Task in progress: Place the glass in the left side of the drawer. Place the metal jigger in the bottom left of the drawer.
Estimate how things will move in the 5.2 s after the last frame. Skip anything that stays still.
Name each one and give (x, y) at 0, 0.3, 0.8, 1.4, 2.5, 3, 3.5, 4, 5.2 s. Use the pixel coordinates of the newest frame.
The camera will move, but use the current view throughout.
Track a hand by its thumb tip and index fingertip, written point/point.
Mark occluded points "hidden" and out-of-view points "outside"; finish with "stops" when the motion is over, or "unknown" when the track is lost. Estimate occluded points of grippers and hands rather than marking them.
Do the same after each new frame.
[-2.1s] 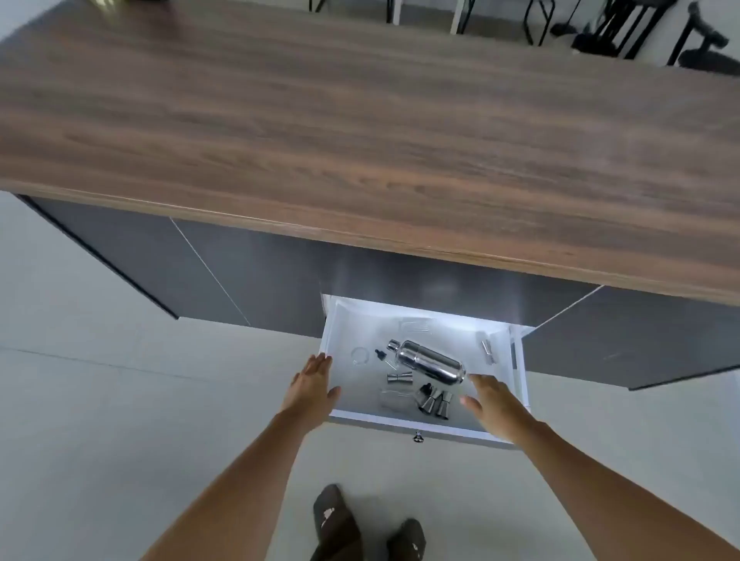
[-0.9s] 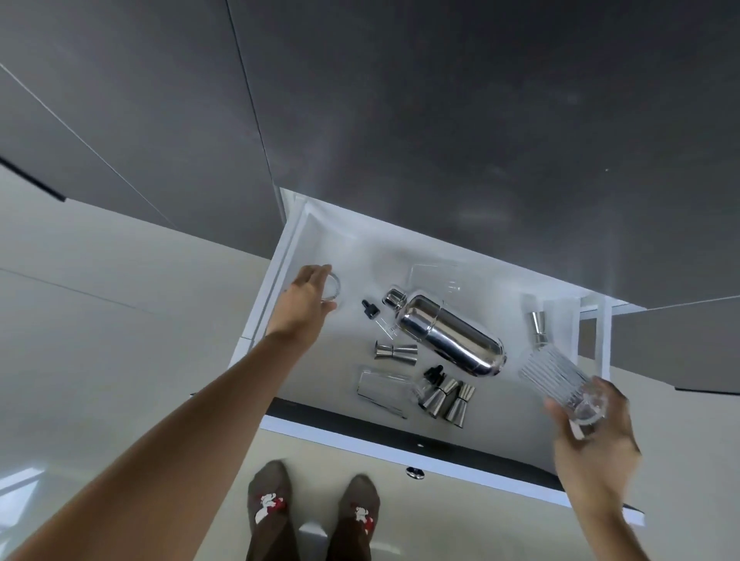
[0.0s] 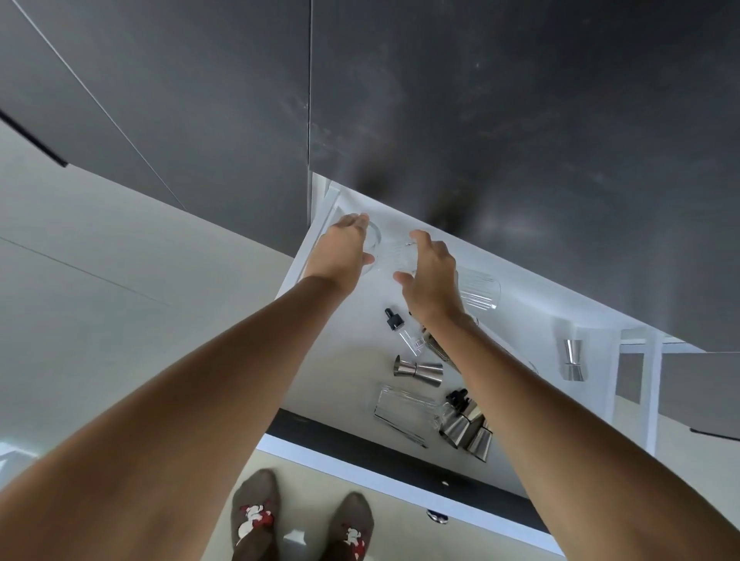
clear ribbed glass: (405, 414) (405, 414) (405, 414) (403, 413) (343, 296) (355, 285) stops
clear ribbed glass with sticker: (476, 290) (476, 290) (476, 290) (461, 298) (400, 299) stops
steel jigger: (417, 370) (417, 370) (417, 370) (417, 370) (417, 370) (417, 370) (417, 370) (436, 350) (329, 330)
steel jigger: (482, 441) (482, 441) (482, 441) (482, 441) (482, 441) (482, 441) (482, 441) (467, 418) (369, 348)
left hand: (366, 250)/(361, 206) (369, 248)/(362, 206) (404, 393)/(405, 344) (390, 436)/(391, 388) (337, 318)/(341, 279) (351, 304)/(349, 262) (371, 336)/(369, 299) (419, 359)/(438, 335) (338, 342)/(332, 324)
right hand: (402, 273)/(412, 235) (397, 272)/(410, 235) (459, 288)/(455, 277) (462, 320)/(464, 283) (380, 315)/(405, 282) (380, 318)/(403, 287) (478, 350)/(477, 320) (458, 409)/(484, 396) (365, 353)/(370, 340)

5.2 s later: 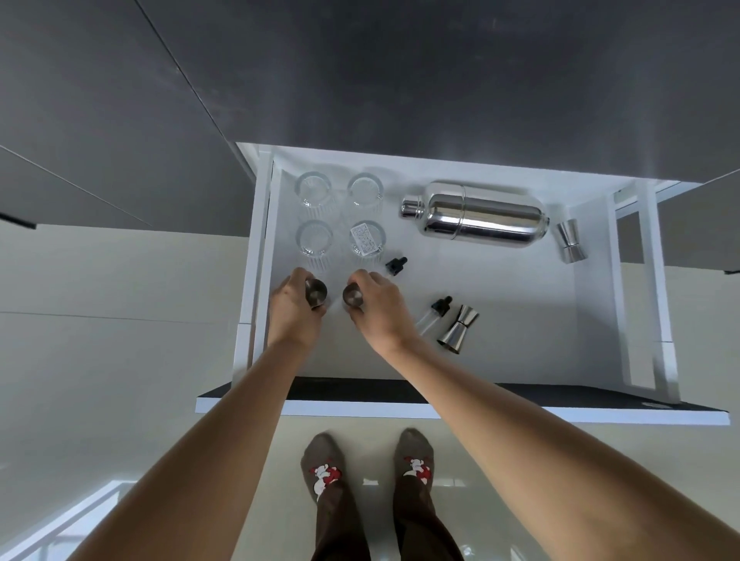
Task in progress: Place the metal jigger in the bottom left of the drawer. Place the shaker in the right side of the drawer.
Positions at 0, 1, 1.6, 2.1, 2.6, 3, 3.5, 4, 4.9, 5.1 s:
steel jigger: (459, 329) (480, 317) (430, 328) (331, 339) (319, 344) stops
steel jigger: (570, 241) (570, 241) (536, 297) (373, 343) (354, 343) hidden hidden hidden (359, 342) (359, 342)
steel cocktail shaker: (478, 215) (478, 215) (478, 215) (478, 215) (478, 215) (473, 220) (482, 246) (565, 293) (563, 303) (563, 303)
left hand: (327, 302)/(315, 287) (472, 317)/(468, 293) (428, 345)/(430, 318) (338, 345)/(336, 322) (325, 360)/(316, 337) (441, 265)/(418, 242) (482, 248)/(475, 201) (562, 305)/(570, 241) (511, 289)/(514, 244) (404, 279)/(414, 230)
right hand: (354, 303)/(355, 289) (558, 260)/(564, 233) (543, 304)/(549, 290) (382, 343)/(380, 334) (353, 358)/(357, 333) (498, 227)/(496, 218) (500, 272)/(523, 259) (562, 331)/(603, 288) (580, 319)/(615, 282) (499, 304)/(494, 273)

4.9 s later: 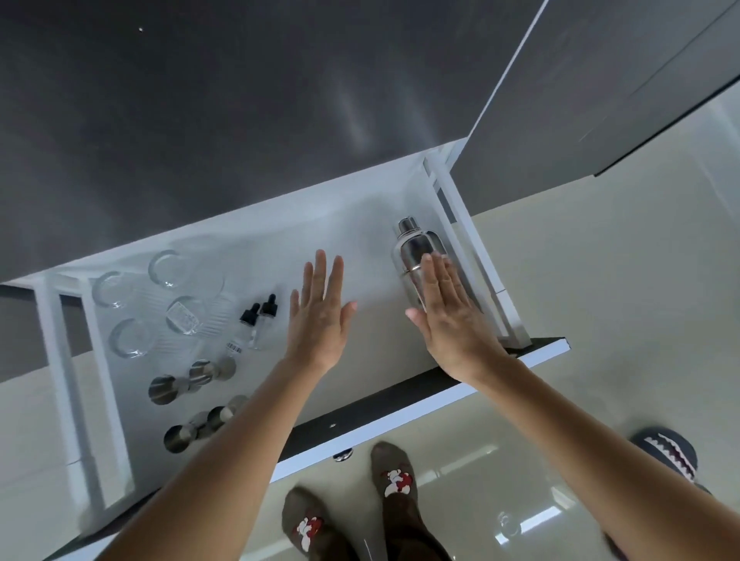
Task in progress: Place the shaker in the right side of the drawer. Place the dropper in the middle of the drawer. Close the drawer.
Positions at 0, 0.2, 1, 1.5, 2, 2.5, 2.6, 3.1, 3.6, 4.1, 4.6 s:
steel cocktail shaker: (425, 275) (425, 275) (425, 275) (425, 275) (425, 275) (425, 275) (354, 314) (367, 307) (406, 287) stops
clear dropper bottle with black cap: (245, 326) (249, 323) (264, 313) (251, 286) stops
clear dropper bottle with black cap: (265, 318) (265, 318) (284, 282) stops
left hand: (351, 299)/(335, 256) (256, 330)/(244, 280) (266, 321)/(257, 308) (253, 299)/(245, 278) (242, 344)/(211, 310) (202, 497)/(141, 468) (239, 443)/(181, 409) (364, 360)/(347, 325) (423, 346)/(410, 304) (381, 366)/(343, 325) (238, 484)/(155, 455)
right hand: (408, 306)/(428, 257) (344, 318)/(331, 289) (278, 300)/(277, 265) (284, 289)/(284, 272) (321, 333)/(320, 310) (361, 364)/(352, 323) (351, 352)/(331, 305) (382, 333)/(372, 281) (438, 341)/(436, 291) (417, 342)/(441, 308) (387, 417)/(441, 372)

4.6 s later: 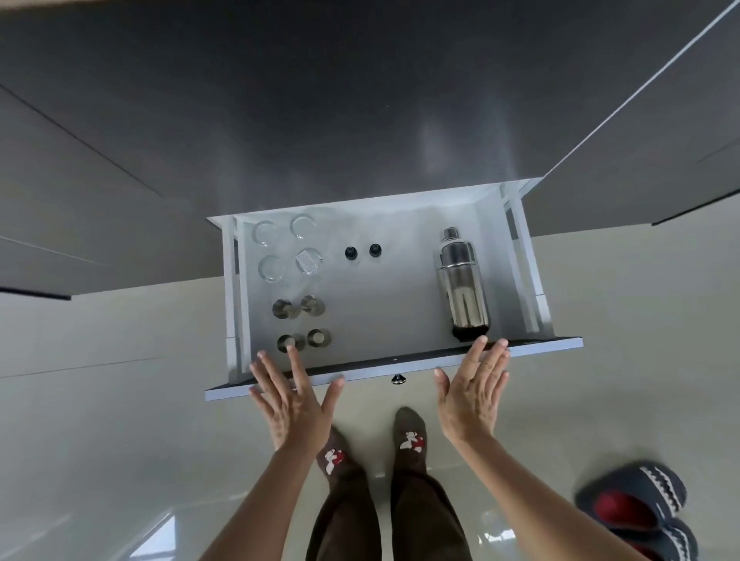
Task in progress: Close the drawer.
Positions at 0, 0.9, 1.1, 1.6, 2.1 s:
white drawer with dark front: (384, 289) (371, 224) (370, 214) (369, 208) (370, 207)
left hand: (339, 376)/(287, 347) (325, 250)/(253, 269) (323, 244)/(255, 244) (312, 232)/(259, 220) (307, 242)/(254, 221)
right hand: (444, 360)/(485, 343) (415, 247)/(474, 245) (417, 234)/(468, 218) (407, 228)/(448, 197) (423, 234)/(463, 205)

